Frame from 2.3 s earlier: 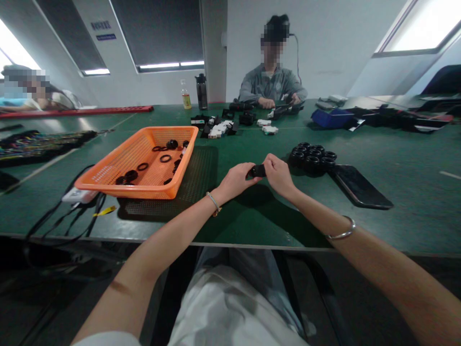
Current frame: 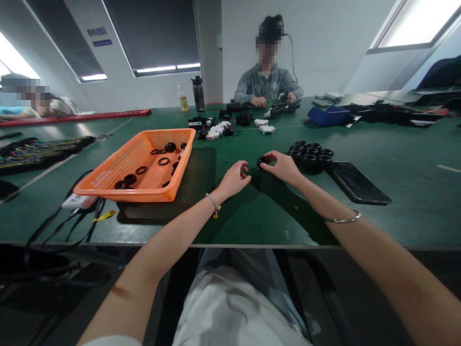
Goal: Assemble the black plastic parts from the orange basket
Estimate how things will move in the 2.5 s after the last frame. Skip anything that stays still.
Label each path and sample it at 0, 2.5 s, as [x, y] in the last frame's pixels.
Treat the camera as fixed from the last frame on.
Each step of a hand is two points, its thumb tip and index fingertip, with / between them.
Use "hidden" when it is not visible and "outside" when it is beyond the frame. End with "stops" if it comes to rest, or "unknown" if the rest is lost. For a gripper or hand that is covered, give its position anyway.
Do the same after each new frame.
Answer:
black round plastic assembly: [264, 161] [278, 157]
left hand: [249, 178]/[249, 167] [164, 168]/[176, 166]
right hand: [260, 165]/[261, 160] [275, 158]/[273, 152]

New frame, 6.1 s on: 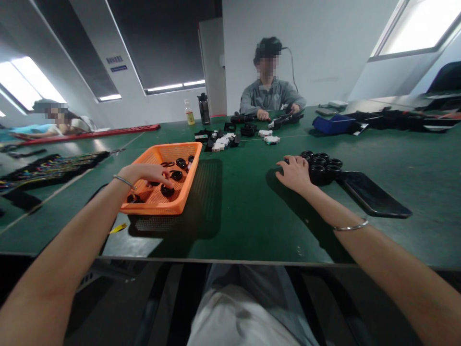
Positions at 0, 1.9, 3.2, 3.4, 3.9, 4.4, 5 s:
black round plastic cap: hidden [159, 173] [259, 175] [256, 177] [253, 180] stops
left hand: [172, 188]/[167, 185] [165, 182]/[164, 179] [246, 186]/[242, 179] [248, 189]/[245, 179] stops
right hand: [277, 171]/[276, 166] [278, 170]/[275, 165] [255, 176]/[257, 174] [256, 182]/[254, 173] [255, 180]/[249, 176] [253, 187]/[249, 180] [258, 189]/[251, 178]

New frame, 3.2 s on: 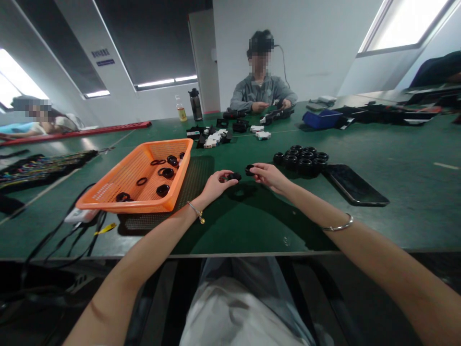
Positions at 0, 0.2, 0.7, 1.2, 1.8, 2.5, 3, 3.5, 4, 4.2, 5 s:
black round plastic cap: [250, 170] [247, 173] [244, 176] [242, 178] stops
right hand: [246, 172]/[247, 169] [247, 177]/[245, 168] [246, 175]/[240, 172] [244, 183]/[240, 176] stops

